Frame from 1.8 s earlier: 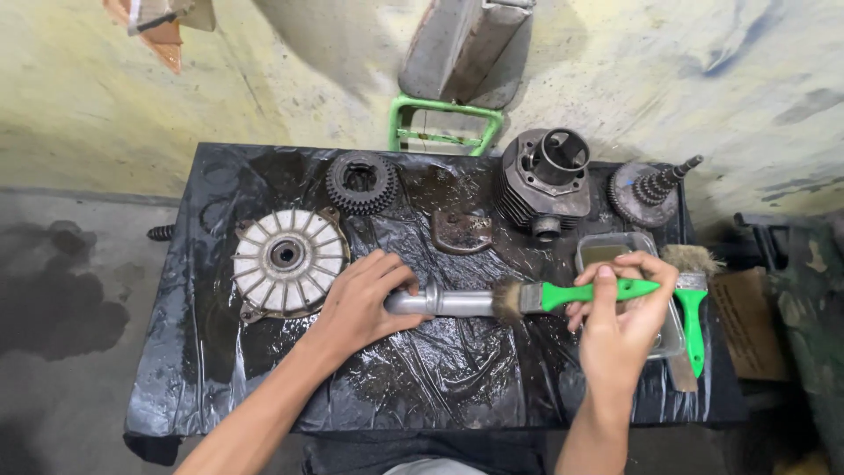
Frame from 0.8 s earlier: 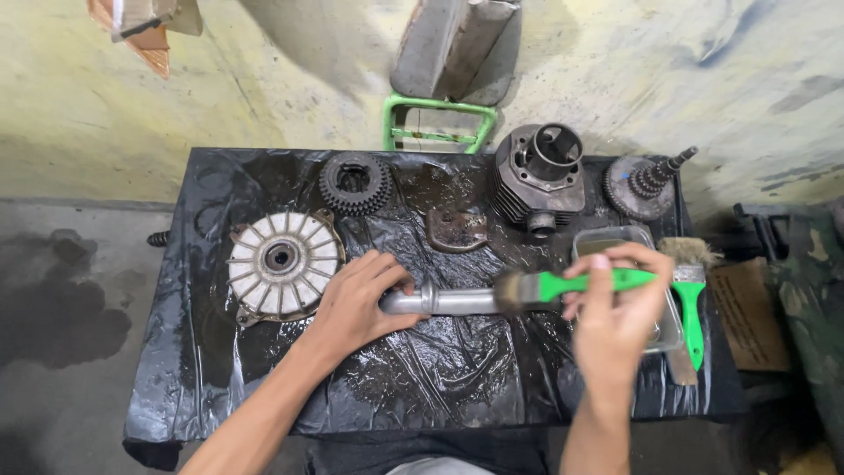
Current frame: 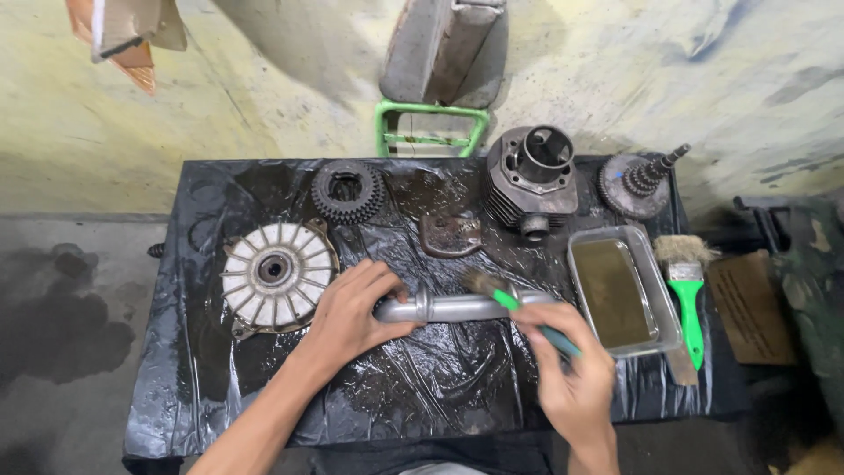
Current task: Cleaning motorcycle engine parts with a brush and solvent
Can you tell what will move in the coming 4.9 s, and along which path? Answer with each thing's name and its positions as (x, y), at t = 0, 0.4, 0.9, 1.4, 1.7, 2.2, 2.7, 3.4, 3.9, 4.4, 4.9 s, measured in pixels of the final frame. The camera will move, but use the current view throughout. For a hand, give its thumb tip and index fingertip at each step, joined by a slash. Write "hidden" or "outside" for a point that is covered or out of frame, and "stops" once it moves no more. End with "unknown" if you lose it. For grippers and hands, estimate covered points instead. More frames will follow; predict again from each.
green-handled paintbrush: (516, 309) (535, 321) (522, 315) (507, 315) (505, 323) (513, 357) (494, 339) (506, 335) (502, 345) (538, 318) (556, 310)
right hand: (535, 329)/(520, 317) (554, 345)/(550, 335) (538, 340)/(524, 324) (521, 346)/(510, 327) (527, 357)/(523, 332) (551, 375)/(561, 368) (513, 355)/(515, 343) (524, 349)/(529, 340) (527, 371)/(520, 356) (566, 316)/(564, 309) (593, 303)/(592, 301)

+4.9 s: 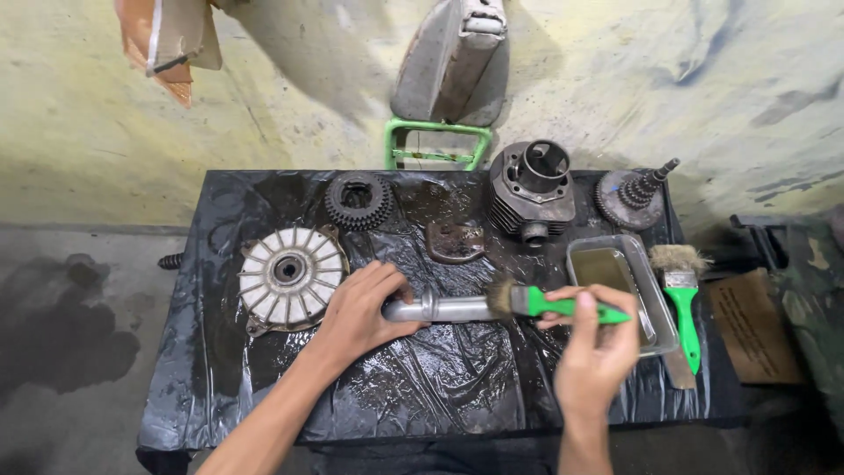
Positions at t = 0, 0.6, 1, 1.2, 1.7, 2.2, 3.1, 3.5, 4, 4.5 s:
green-handled paintbrush: (554, 305) (611, 314) (602, 310) (626, 306) (484, 288) (451, 300) (436, 313) (452, 324) (424, 317) (473, 307)
silver metal pipe: (466, 309) (471, 306) (471, 309) (470, 308) (464, 329) stops
left hand: (427, 323)/(402, 301) (424, 320)/(405, 300) (428, 325)/(403, 301) (428, 333)/(401, 303) (434, 278)/(417, 254) (404, 222)/(387, 232) (404, 229)/(392, 252) (404, 232)/(393, 256) (408, 232)/(398, 255) (408, 233)/(400, 258)
right hand: (588, 297)/(587, 296) (663, 305)/(662, 308) (654, 300)/(652, 304) (676, 297)/(679, 298) (496, 257)/(492, 251) (475, 285)/(471, 285) (469, 304)/(462, 284) (485, 312)/(480, 289) (455, 310)/(447, 284) (507, 290)/(502, 266)

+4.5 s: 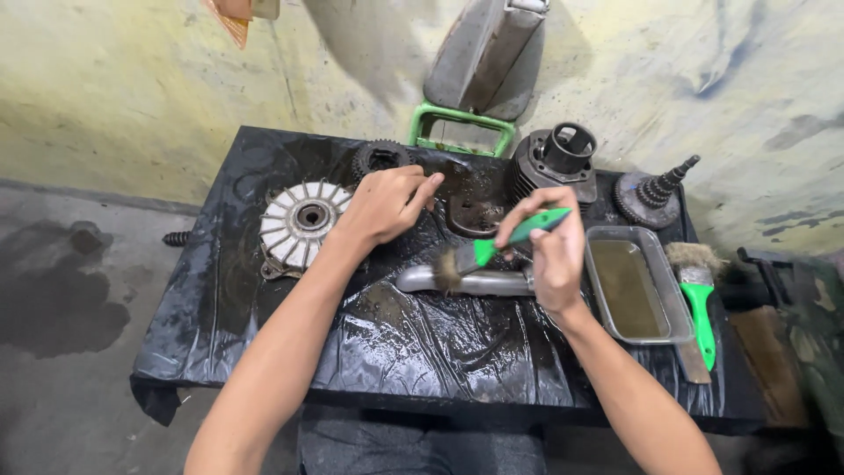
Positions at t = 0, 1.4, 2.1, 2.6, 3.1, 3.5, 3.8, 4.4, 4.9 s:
green-handled paintbrush: (498, 244) (504, 265) (500, 244) (547, 229) (570, 204) (548, 203) (538, 206) (560, 205) (713, 291)
rusty half-round metal plate: (475, 216) (475, 216) (475, 216) (475, 216) (475, 216) (468, 215) (464, 214) (489, 220) (570, 260)
left hand: (437, 177)/(424, 209) (452, 187)/(432, 217) (460, 193)/(442, 226) (463, 194)/(446, 227) (469, 207)/(446, 214) (445, 187)/(433, 194) (447, 183)/(432, 196) (491, 275)/(468, 259) (480, 301)/(474, 270)
right hand: (536, 226)/(531, 205) (524, 233)/(507, 216) (527, 203)/(514, 188) (572, 180)/(568, 173) (570, 176)/(556, 160) (472, 235)/(476, 183) (470, 238)/(477, 190) (484, 219)/(494, 212) (597, 271)/(604, 259)

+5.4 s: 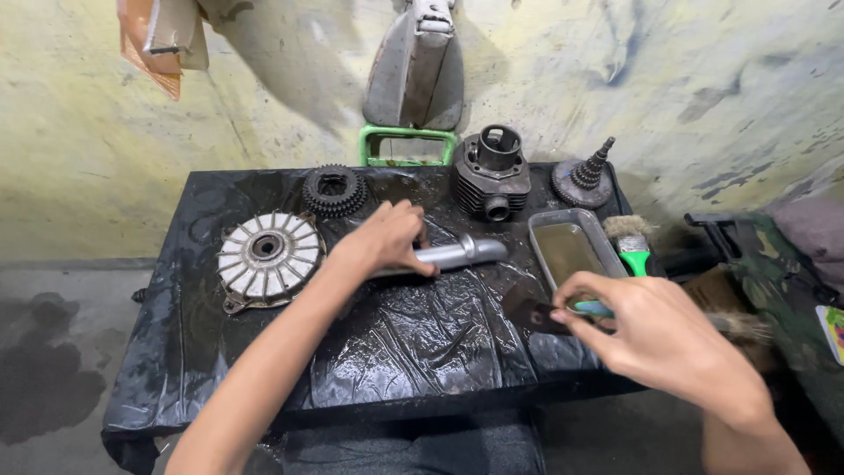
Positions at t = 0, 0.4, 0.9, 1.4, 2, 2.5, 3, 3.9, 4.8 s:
green-handled paintbrush: (666, 318) (555, 300) (508, 272) (493, 264) (517, 289) (492, 282) (503, 276) (513, 283) (504, 284)
silver metal pipe: (433, 257) (429, 230) (423, 228) stops
rusty half-round metal plate: (535, 311) (460, 327) (434, 309) (430, 304) (428, 301) (424, 296) (422, 295) (427, 287) (424, 295)
left hand: (432, 277)/(420, 246) (425, 242)/(415, 219) (431, 219)/(422, 205) (410, 268)/(404, 272) (399, 282)/(403, 281) (398, 281)/(401, 280) (397, 282)/(401, 278) (402, 277)/(403, 278) (399, 288)/(399, 285)
right hand: (562, 323)/(568, 307) (479, 320)/(478, 316) (437, 294)/(441, 293) (521, 246)/(508, 244) (557, 267)/(555, 270) (533, 265)/(528, 266) (547, 256)/(544, 260) (555, 264)/(548, 267) (543, 265)/(540, 264)

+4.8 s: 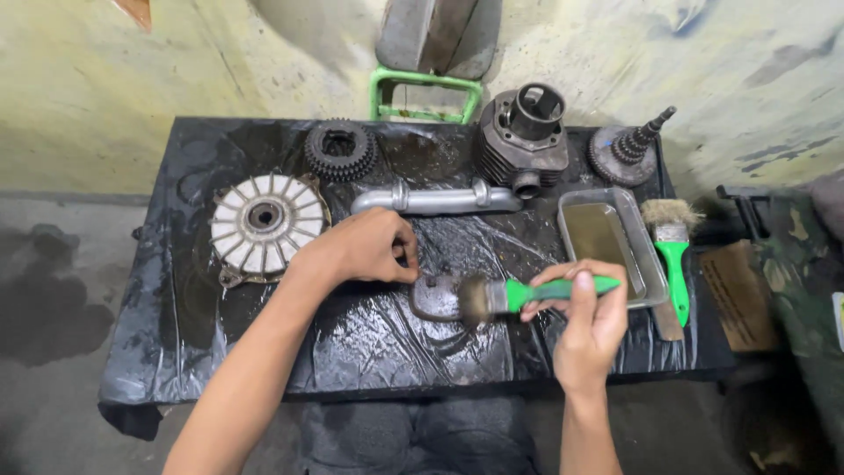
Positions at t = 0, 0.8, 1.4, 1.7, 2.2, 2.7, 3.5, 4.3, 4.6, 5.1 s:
green-handled paintbrush: (534, 292) (522, 301) (507, 279) (482, 244) (459, 259) (448, 251) (499, 225) (505, 240) (505, 244) (485, 259)
left hand: (411, 275)/(411, 271) (416, 280)/(416, 272) (417, 280)/(416, 271) (418, 280)/(416, 271) (426, 221)/(413, 213) (417, 205)/(420, 174) (428, 256)/(414, 249) (429, 271)/(417, 262) (415, 276)/(411, 264) (413, 278)/(414, 263)
right hand: (583, 277)/(578, 274) (582, 287)/(568, 284) (541, 238)/(529, 243) (485, 192)/(474, 204) (485, 211)/(467, 220) (485, 214)/(467, 218) (546, 178)/(525, 186) (525, 187)/(514, 197) (522, 190)/(509, 202) (508, 206)/(492, 218)

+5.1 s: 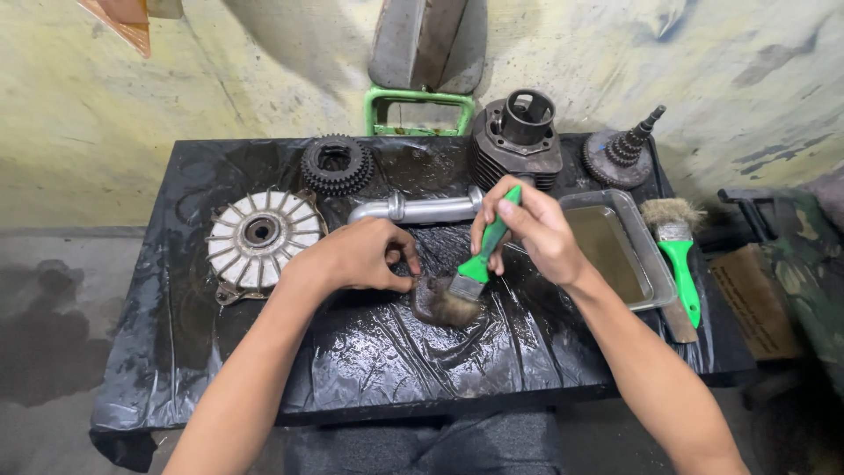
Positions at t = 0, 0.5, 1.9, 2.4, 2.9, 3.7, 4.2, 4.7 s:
green-handled paintbrush: (481, 259) (493, 243) (474, 234) (497, 237) (476, 236) (484, 238) (496, 245) (491, 254)
right hand: (501, 202)/(486, 217) (514, 183)/(501, 196) (507, 186)/(493, 187) (519, 180)/(504, 185) (504, 184)/(489, 184) (514, 187)/(495, 188) (514, 184)/(493, 186) (505, 193)/(484, 196)

